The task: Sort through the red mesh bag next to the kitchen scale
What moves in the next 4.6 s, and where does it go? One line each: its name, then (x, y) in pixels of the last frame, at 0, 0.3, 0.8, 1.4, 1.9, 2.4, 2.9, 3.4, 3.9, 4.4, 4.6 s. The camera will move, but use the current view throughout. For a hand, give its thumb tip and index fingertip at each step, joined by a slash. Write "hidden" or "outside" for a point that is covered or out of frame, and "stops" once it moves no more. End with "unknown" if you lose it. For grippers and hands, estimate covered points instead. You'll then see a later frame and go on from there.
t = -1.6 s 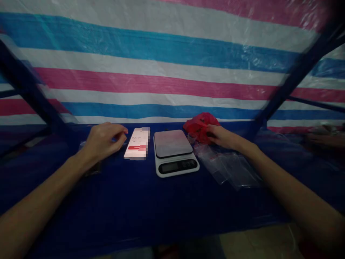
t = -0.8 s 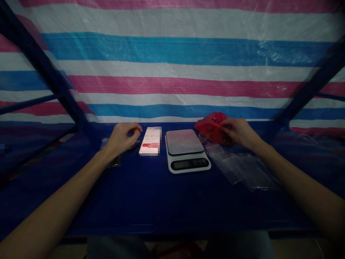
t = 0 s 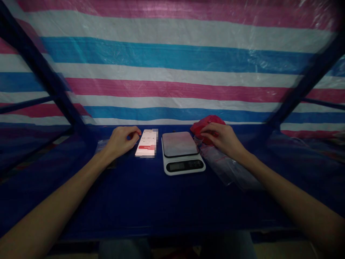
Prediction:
red mesh bag: (207, 125) (207, 125) (207, 125) (203, 128) (206, 132) (212, 132) stops
right hand: (201, 134)/(198, 134) (199, 134)/(196, 135) (225, 125)/(222, 127) (207, 132)/(201, 130) (213, 134)/(203, 130) (200, 126)/(199, 125) (195, 134)/(194, 132) (204, 128)/(198, 129) (188, 131)/(186, 132) (177, 130)/(173, 133) (176, 131)/(174, 132)

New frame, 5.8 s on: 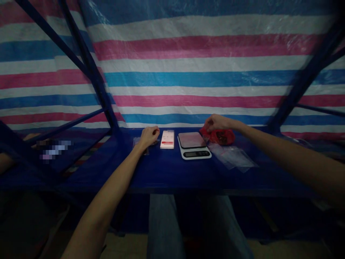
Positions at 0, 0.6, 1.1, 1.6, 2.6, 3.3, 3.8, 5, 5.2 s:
red mesh bag: (219, 135) (219, 135) (214, 133) (214, 134) (215, 136) (215, 136) (217, 134) (217, 129) (217, 128)
right hand: (208, 131)/(205, 131) (228, 131)/(223, 132) (218, 141)/(216, 141) (218, 133)/(216, 134) (207, 132)/(205, 134) (204, 136)/(203, 137) (222, 128)/(219, 128) (227, 126)/(225, 127) (225, 123)/(223, 126)

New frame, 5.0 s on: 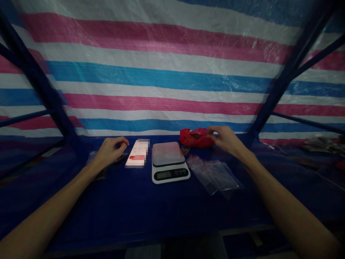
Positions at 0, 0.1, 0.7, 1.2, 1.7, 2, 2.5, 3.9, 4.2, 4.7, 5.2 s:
left hand: (126, 144)/(128, 146) (124, 143)/(128, 145) (122, 143)/(126, 144) (122, 143)/(126, 145) (126, 145)/(130, 148) (126, 145)/(129, 148) (124, 144)/(128, 146) (123, 143)/(127, 146) (122, 144)/(126, 145) (123, 143)/(125, 145) (118, 142)/(122, 144)
right hand: (209, 135)/(207, 136) (206, 131)/(205, 135) (200, 141)/(197, 139) (199, 142)/(193, 142) (193, 144)/(193, 146) (195, 145)/(193, 148) (198, 131)/(196, 132) (188, 142)/(184, 142) (184, 147)/(184, 151) (197, 144)/(191, 146) (193, 146)/(189, 149)

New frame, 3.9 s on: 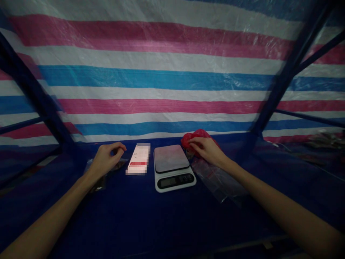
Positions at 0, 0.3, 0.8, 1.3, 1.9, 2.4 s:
red mesh bag: (195, 140) (195, 140) (196, 144) (200, 143) (202, 150) (199, 144)
right hand: (191, 144)/(187, 145) (187, 150)/(187, 154) (200, 146)/(195, 148) (196, 148)/(193, 151) (200, 136)/(196, 135) (191, 158)/(189, 158)

